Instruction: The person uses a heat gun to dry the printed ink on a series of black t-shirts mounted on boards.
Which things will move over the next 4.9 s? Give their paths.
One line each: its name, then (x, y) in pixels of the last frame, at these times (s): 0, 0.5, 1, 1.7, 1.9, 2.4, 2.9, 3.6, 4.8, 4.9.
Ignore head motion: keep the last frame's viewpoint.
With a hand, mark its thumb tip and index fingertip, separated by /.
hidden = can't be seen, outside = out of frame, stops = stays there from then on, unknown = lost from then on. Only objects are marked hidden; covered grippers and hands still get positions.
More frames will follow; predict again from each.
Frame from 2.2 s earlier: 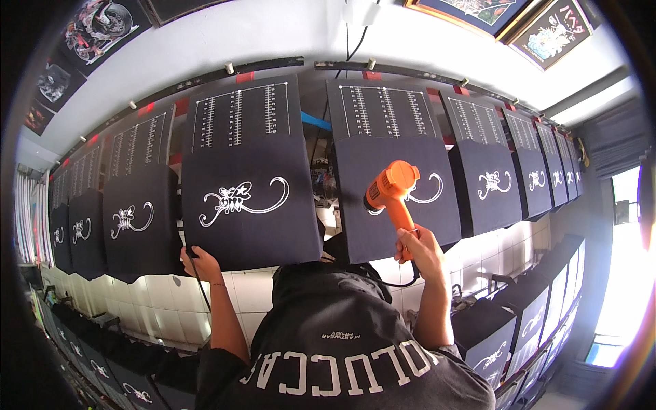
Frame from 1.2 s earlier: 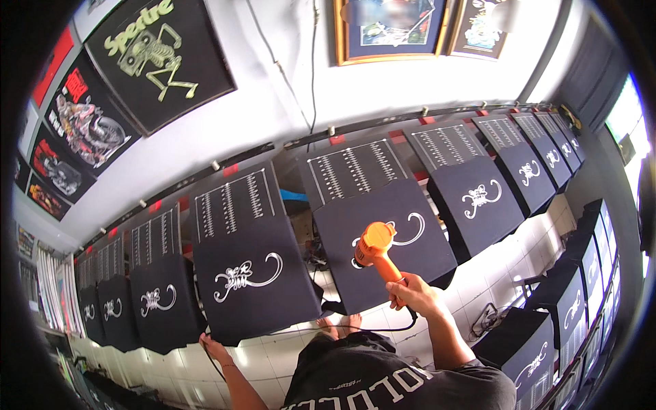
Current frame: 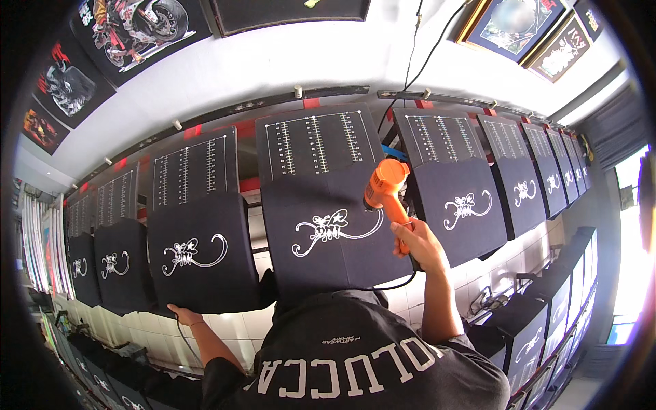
orange heat gun: (387, 190) (386, 192) (390, 187) (400, 198) (403, 201) (404, 209) (399, 215) (373, 224) (352, 194) (356, 194)
left hand: (167, 302)/(177, 300) (167, 305)/(176, 299) (167, 305)/(175, 299) (167, 305)/(176, 298) (166, 305)/(175, 299) (167, 302)/(181, 308) (165, 300)/(174, 313) (157, 288)/(155, 293) stops
right hand: (394, 224)/(397, 231) (394, 229)/(396, 236) (396, 223)/(398, 230) (405, 234)/(408, 243) (408, 238)/(409, 245) (410, 246)/(410, 253) (406, 255)/(403, 258) (380, 262)/(381, 268) (360, 233)/(363, 238) (364, 231)/(367, 238)

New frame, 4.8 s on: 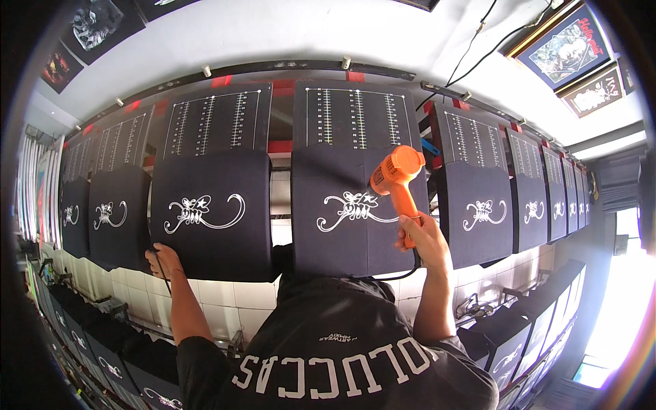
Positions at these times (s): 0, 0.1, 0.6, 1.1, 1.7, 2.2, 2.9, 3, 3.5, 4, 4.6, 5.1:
orange heat gun: (398, 176) (401, 177) (398, 182) (403, 193) (372, 181) (376, 185) (393, 198) (391, 202) (393, 206) (380, 205) (373, 195) (365, 190)
right hand: (400, 217)/(399, 223) (403, 217)/(403, 223) (402, 222)/(402, 230) (404, 235)/(403, 241) (381, 224)/(380, 229) (380, 227)/(380, 232) (391, 240)/(392, 245) (391, 243)/(392, 249) (393, 248)/(393, 253) (384, 248)/(384, 253) (379, 239)/(379, 245) (369, 235)/(370, 240)

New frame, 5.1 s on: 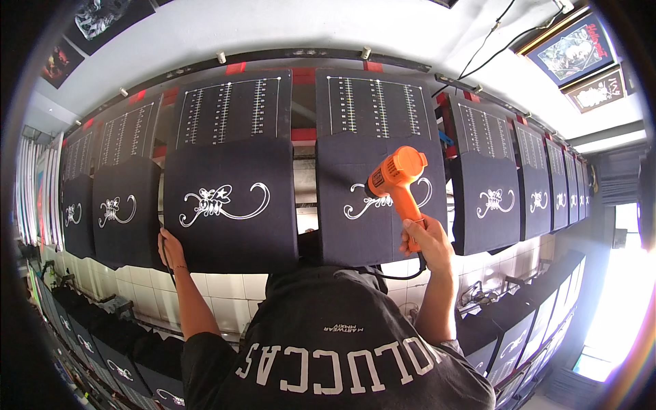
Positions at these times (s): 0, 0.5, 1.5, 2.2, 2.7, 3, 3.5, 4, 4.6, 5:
orange heat gun: (398, 177) (376, 173) (399, 184) (419, 184) (404, 195) (397, 193) (383, 206) (371, 199) (366, 200) (380, 211)
right hand: (403, 221)/(402, 225) (387, 218)/(385, 219) (405, 228)/(404, 232) (418, 224)/(417, 230) (415, 236)/(412, 240) (406, 237)/(403, 238) (396, 252)/(395, 253) (380, 245)/(377, 246) (371, 245)/(370, 248) (382, 256)/(380, 260)

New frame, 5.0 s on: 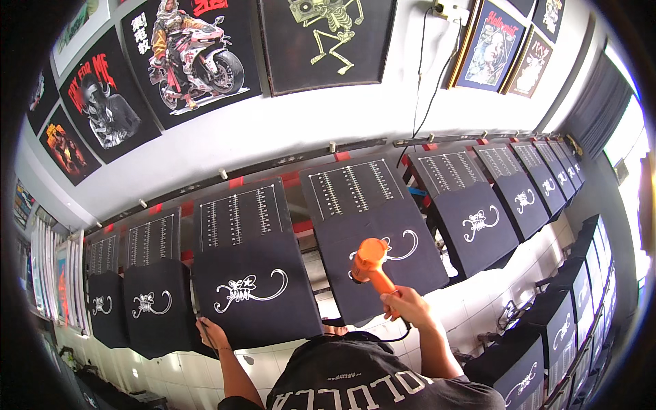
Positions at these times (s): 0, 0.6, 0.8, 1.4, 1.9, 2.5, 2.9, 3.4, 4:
orange heat gun: (370, 263) (309, 265) (273, 260) (259, 261) (265, 258) (276, 264) (274, 261) (278, 269) (276, 278)
left hand: (201, 319)/(201, 321) (171, 361)/(174, 360) (156, 358)/(159, 361) (149, 342)/(160, 350) stops
right hand: (382, 296)/(383, 301) (322, 296)/(324, 301) (283, 290)/(289, 297) (264, 291)/(272, 297) (268, 289)/(275, 295) (279, 295)/(285, 300) (277, 294)/(284, 300) (281, 301)/(288, 306) (277, 313)/(285, 316)

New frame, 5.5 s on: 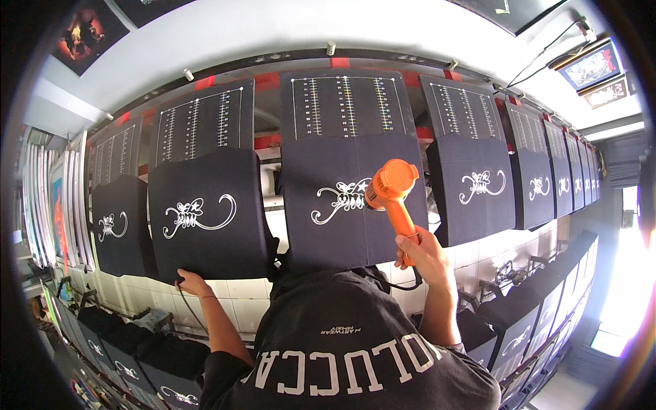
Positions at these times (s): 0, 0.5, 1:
orange heat gun: (392, 192) (384, 193) (381, 180)
left hand: (177, 268)/(178, 280) (154, 265)/(153, 274) (155, 249)/(154, 256)
right hand: (400, 236)/(398, 239) (395, 238)/(393, 239) (389, 224)/(388, 227)

